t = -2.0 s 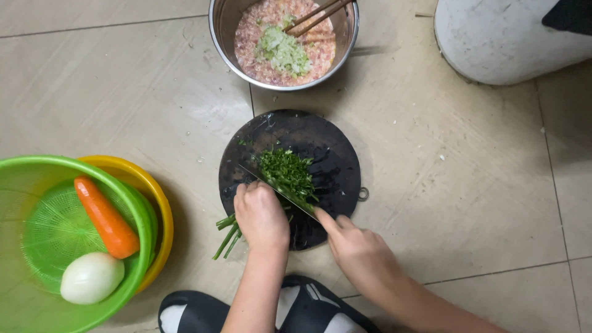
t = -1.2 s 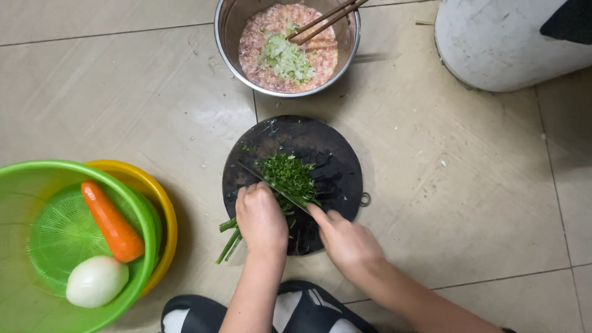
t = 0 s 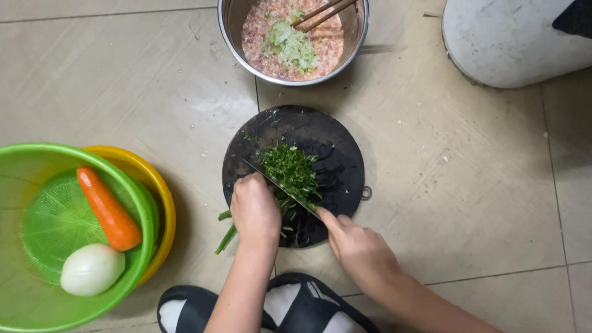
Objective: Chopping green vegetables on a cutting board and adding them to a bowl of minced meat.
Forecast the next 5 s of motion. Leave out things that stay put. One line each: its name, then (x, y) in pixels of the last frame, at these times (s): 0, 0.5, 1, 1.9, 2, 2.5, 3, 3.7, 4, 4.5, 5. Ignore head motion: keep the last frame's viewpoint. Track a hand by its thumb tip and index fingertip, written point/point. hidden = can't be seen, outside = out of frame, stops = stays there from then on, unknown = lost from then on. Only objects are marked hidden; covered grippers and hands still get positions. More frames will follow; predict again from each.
kitchen knife: (290, 192) (278, 175) (278, 176) (293, 200) (286, 191) (279, 189) (277, 182) (292, 196) (283, 198) (284, 202) (279, 195)
left hand: (272, 191)/(265, 190) (271, 190)/(267, 187) (285, 209)/(269, 186) (268, 201)/(267, 202) (267, 201)/(267, 199) (272, 202)/(268, 194) (280, 214)/(268, 190) (265, 202)/(263, 191) stops
right hand: (334, 230)/(318, 210) (314, 210)/(304, 195) (311, 207)/(304, 193) (335, 244)/(326, 219) (324, 230)/(315, 207) (321, 230)/(313, 206) (314, 218)/(308, 201) (323, 236)/(316, 213) (324, 239)/(316, 215) (335, 246)/(323, 216) (324, 236)/(315, 209)

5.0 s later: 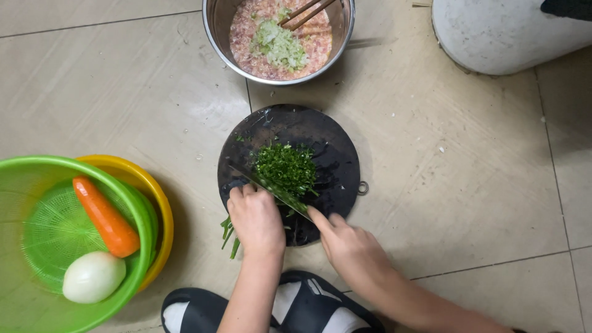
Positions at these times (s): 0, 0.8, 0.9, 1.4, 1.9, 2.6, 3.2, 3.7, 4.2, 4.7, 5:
kitchen knife: (278, 194) (268, 185) (270, 193) (275, 196) (274, 196) (267, 178) (279, 203) (265, 190) (261, 189) (274, 179) (277, 182)
bunch of green leafy stalks: (248, 214) (248, 213) (249, 212) (249, 212) (249, 213) (251, 209) (251, 213) (249, 213) (251, 211) (248, 202) (245, 198)
left hand: (261, 199)/(259, 196) (262, 197)/(260, 192) (262, 199)/(262, 196) (259, 193)/(263, 193) (258, 192)/(263, 194) (285, 212)/(261, 188) (260, 209)/(260, 202) (256, 203)/(259, 203) (267, 214)/(258, 191) (257, 222)/(261, 193) (253, 203)/(262, 188)
right hand: (325, 234)/(314, 207) (312, 222)/(302, 199) (317, 229)/(306, 203) (324, 232)/(306, 211) (321, 229)/(304, 210) (308, 211)/(300, 195) (327, 242)/(317, 216) (312, 225)/(297, 205) (304, 219)/(296, 200) (310, 214)/(304, 198) (311, 215)/(304, 205)

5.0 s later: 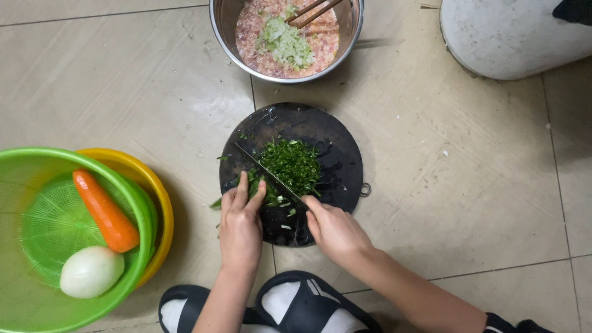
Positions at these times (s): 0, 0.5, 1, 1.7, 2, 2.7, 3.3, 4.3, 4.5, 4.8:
kitchen knife: (278, 180) (273, 188) (277, 188) (275, 194) (272, 190) (269, 184) (272, 189) (271, 182) (275, 185) (280, 184)
left hand: (254, 201)/(263, 186) (260, 202)/(256, 191) (265, 212)/(264, 187) (260, 201)/(262, 200) (259, 200)/(261, 199) (262, 201)/(263, 199) (261, 204)/(263, 199) (279, 217)/(266, 193) (262, 210)/(260, 188) (258, 199)/(250, 183)
right hand: (311, 214)/(305, 204) (311, 227)/(305, 205) (314, 227)/(307, 206) (321, 232)/(311, 205) (317, 231)/(309, 203) (311, 224)/(303, 201) (313, 227)/(305, 205) (308, 220)/(301, 202) (313, 224)/(304, 205) (316, 227)/(308, 208)

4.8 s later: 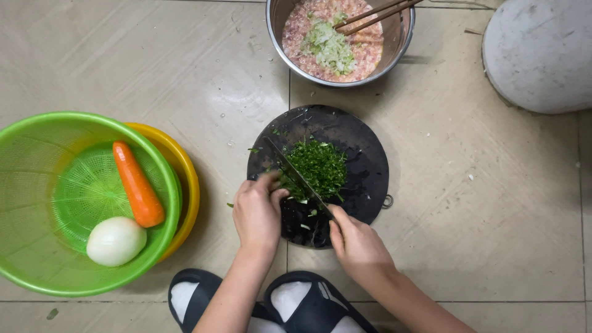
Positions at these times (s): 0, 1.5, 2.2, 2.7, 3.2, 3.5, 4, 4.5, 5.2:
kitchen knife: (304, 183) (294, 194) (305, 201) (300, 192) (293, 183) (299, 189) (302, 184) (303, 187) (303, 197)
left hand: (281, 194)/(275, 178) (275, 196)/(275, 195) (281, 197)/(283, 194) (284, 195)/(285, 194) (283, 195)/(285, 194) (282, 194)/(285, 192) (290, 192)/(285, 187) (288, 196)/(280, 184) (282, 197)/(283, 195)
right hand: (334, 230)/(328, 210) (330, 239)/(325, 213) (344, 247)/(337, 217) (335, 239)/(329, 214) (327, 229)/(321, 204) (332, 236)/(328, 212) (332, 227)/(327, 208) (335, 234)/(330, 211) (335, 245)/(330, 217)

